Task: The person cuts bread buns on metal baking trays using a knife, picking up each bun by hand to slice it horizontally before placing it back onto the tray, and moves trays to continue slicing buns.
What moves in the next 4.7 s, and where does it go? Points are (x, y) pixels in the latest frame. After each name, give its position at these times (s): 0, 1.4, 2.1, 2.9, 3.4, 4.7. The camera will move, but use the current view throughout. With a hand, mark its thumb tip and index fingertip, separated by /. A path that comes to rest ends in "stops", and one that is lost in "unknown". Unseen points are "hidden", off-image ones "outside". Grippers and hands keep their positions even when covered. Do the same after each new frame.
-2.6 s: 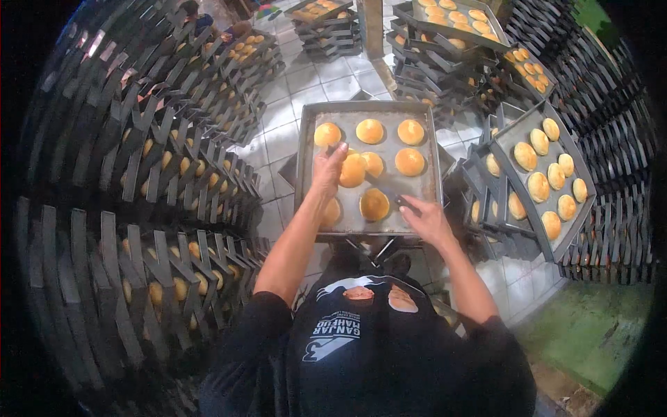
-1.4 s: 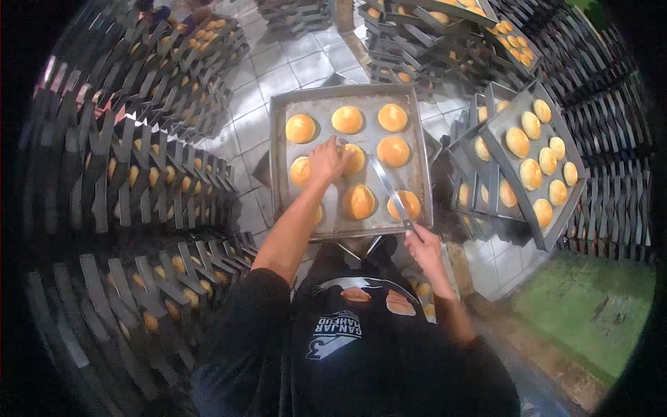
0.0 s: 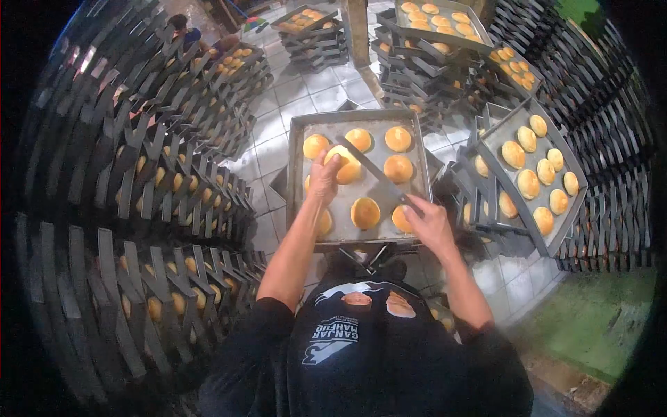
long knife with black handle: (379, 175) (374, 180) (405, 230) (404, 159) (384, 143) (381, 164)
round golden bun: (343, 165) (359, 174) (350, 172) (356, 178) stops
round golden bun: (359, 140) (359, 140) (359, 140) (366, 142) (356, 141) (360, 162)
left hand: (340, 156)/(341, 146) (355, 159)/(355, 158) (342, 157)/(344, 161) (373, 140)/(363, 135) (346, 131)/(348, 128) (363, 152)/(355, 134)
right hand: (404, 206)/(407, 192) (395, 204)/(394, 194) (419, 254)/(415, 251) (416, 193)/(416, 188) (400, 172)/(402, 162) (409, 195)/(411, 183)

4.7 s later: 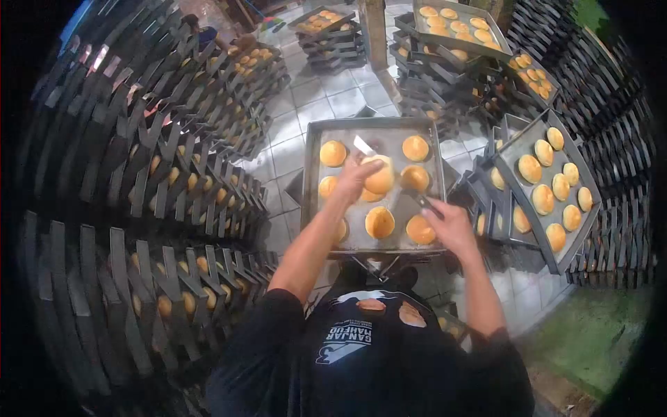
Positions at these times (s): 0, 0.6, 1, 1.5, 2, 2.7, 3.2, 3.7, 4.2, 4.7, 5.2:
long knife with black handle: (398, 178) (397, 187) (398, 187) (425, 228) (450, 211) (429, 182) (425, 185) (421, 180) (425, 187) (424, 194) (431, 220)
round golden bun: (377, 174) (384, 178) (384, 174) (370, 157) stops
round golden bun: (415, 178) (415, 178) (415, 178) (415, 178) (423, 186) (396, 165) (400, 178) (405, 187) (410, 185) (404, 176) (409, 174)
left hand: (380, 164)/(373, 144) (388, 166)/(383, 150) (381, 156)/(376, 152) (376, 141)/(369, 138) (429, 189)/(416, 172) (388, 152)/(391, 150) (396, 166)/(397, 163) (407, 178)/(404, 165) (410, 172)/(405, 154) (402, 162)/(398, 153) (406, 158)/(403, 160)
right hand: (425, 211)/(427, 198) (416, 214)/(417, 203) (412, 214)/(416, 205) (433, 260)/(431, 264) (453, 244)/(451, 239) (441, 219)/(444, 212) (440, 222)/(442, 214) (436, 215)/(438, 204) (438, 217)/(441, 207) (438, 224)/(440, 215) (442, 255)/(443, 253)

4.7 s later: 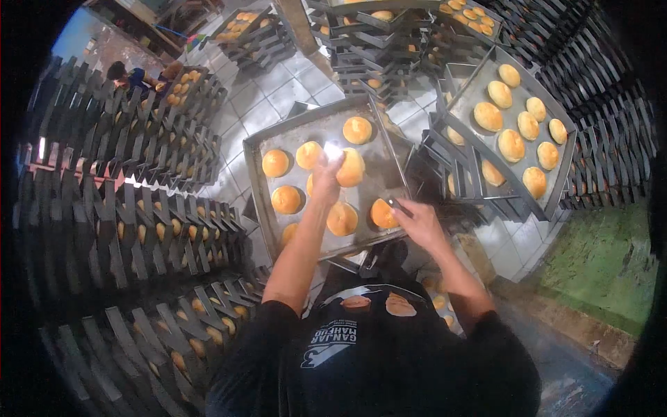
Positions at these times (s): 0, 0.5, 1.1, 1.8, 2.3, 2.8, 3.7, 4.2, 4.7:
long knife with black handle: (371, 183) (392, 203) (418, 194) (352, 152) (370, 177) (374, 173) (375, 176) (374, 168) (405, 207)
round golden bun: (357, 130) (357, 130) (368, 136) (315, 149) (319, 163) (352, 174) (362, 167) (363, 156) (350, 131)
left hand: (341, 154)/(336, 144) (347, 145)/(347, 147) (378, 134)/(365, 128) (308, 143)/(312, 134) (318, 158)/(317, 145) (353, 166)/(351, 152) (352, 155)/(354, 149) (347, 142)/(356, 143) (310, 120)/(310, 121)
right hand: (395, 212)/(396, 200) (413, 237)/(414, 233) (428, 227)/(431, 217) (392, 193)/(394, 176) (405, 215)/(407, 196) (407, 205)/(408, 190) (388, 202)/(395, 190) (386, 190)/(392, 182) (422, 240)/(422, 236)

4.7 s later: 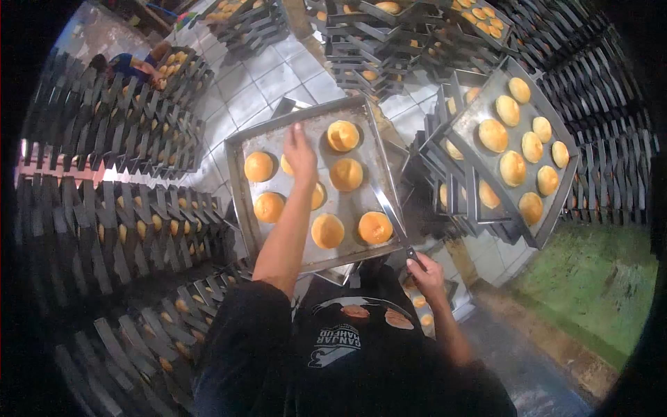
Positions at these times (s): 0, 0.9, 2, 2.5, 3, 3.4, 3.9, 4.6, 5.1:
long knife with black handle: (395, 224) (300, 189) (296, 210) (300, 213) (323, 231) (321, 227) (299, 208) (310, 228) (401, 273)
round golden bun: (258, 166) (259, 186) (287, 210) (291, 207) (280, 211) (284, 202) (290, 195) (258, 169) (253, 169)
left hand: (298, 126)/(298, 125) (240, 183)/(250, 172) (282, 206)/(278, 193) (287, 203)/(285, 187) (279, 202)/(280, 191) (275, 192)/(278, 185) (270, 185)/(278, 181) (232, 162)/(244, 159) (267, 185)/(255, 168)
right hand: (410, 261)/(410, 256) (335, 232)/(340, 215) (339, 247)/(342, 225) (342, 246)/(343, 228) (359, 254)/(358, 235) (350, 254)/(352, 233) (320, 236)/(324, 221) (334, 262)/(337, 250) (393, 309)/(391, 309)

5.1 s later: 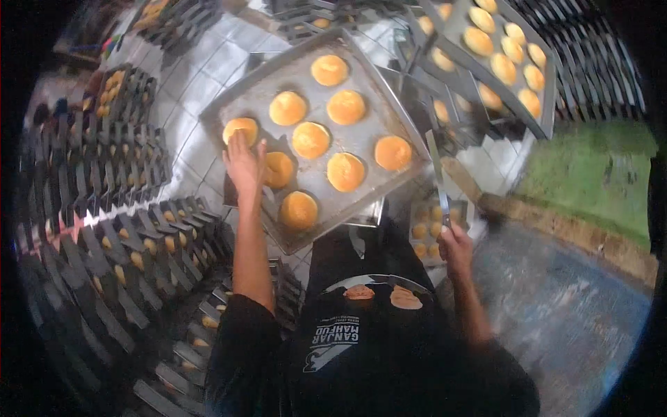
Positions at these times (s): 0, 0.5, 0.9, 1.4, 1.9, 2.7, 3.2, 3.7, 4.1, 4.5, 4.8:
long knife with black handle: (440, 188) (491, 253) (458, 296) (441, 297) (506, 289) (528, 249) (477, 165) (481, 119) (440, 114) (398, 145) (405, 160)
square metal baking tray with buns: (435, 231) (435, 231) (435, 231) (438, 230) (468, 250) (333, 138) (309, 137) stops
round golden bun: hidden hidden (440, 249) (440, 249) (440, 249) (440, 249) (440, 249) (368, 136) (369, 124) (335, 128) (346, 136)
left hand: (263, 143)/(242, 130) (455, 226)/(461, 205) (443, 223)/(437, 208) (430, 212)/(425, 206) (446, 241)/(437, 236) (219, 198)/(225, 200) (214, 148)/(191, 142) (377, 134)/(351, 132) (365, 118)/(353, 107) (297, 123)/(317, 106) (311, 124)/(327, 110)
right hand: (446, 228)/(442, 230) (481, 275)/(476, 275) (454, 303)/(450, 304) (439, 299)/(435, 300) (495, 306)/(493, 306) (503, 291)/(498, 291) (473, 226)/(471, 225) (496, 182)/(488, 166) (459, 161)/(448, 147) (433, 191)/(427, 171) (437, 207)/(434, 183)

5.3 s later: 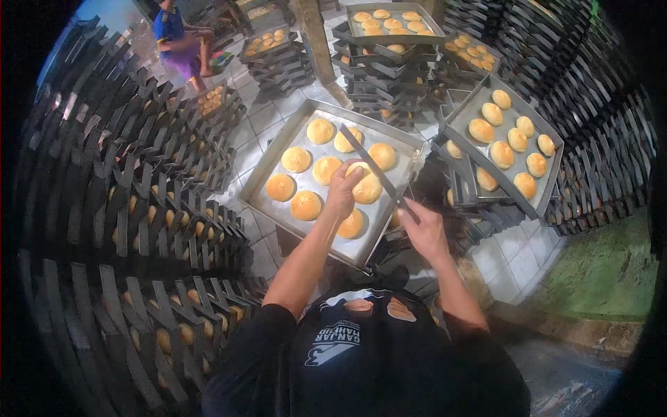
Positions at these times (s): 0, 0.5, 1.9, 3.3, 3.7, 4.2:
long knife with black handle: (379, 174) (377, 173) (376, 197) (380, 196) (356, 179) (373, 190)
round golden bun: (350, 223) (350, 223) (350, 223) (353, 224) (335, 192) (352, 191)
left hand: (357, 167)/(360, 161) (353, 161)/(356, 157) (355, 166)/(361, 168) (358, 231)/(346, 217) (323, 181)/(333, 176) (342, 178)/(345, 169)
right hand: (402, 212)/(405, 198) (404, 207)/(405, 194) (391, 227)/(392, 214) (403, 237)/(400, 231) (374, 215)/(375, 202) (386, 222)/(388, 213)

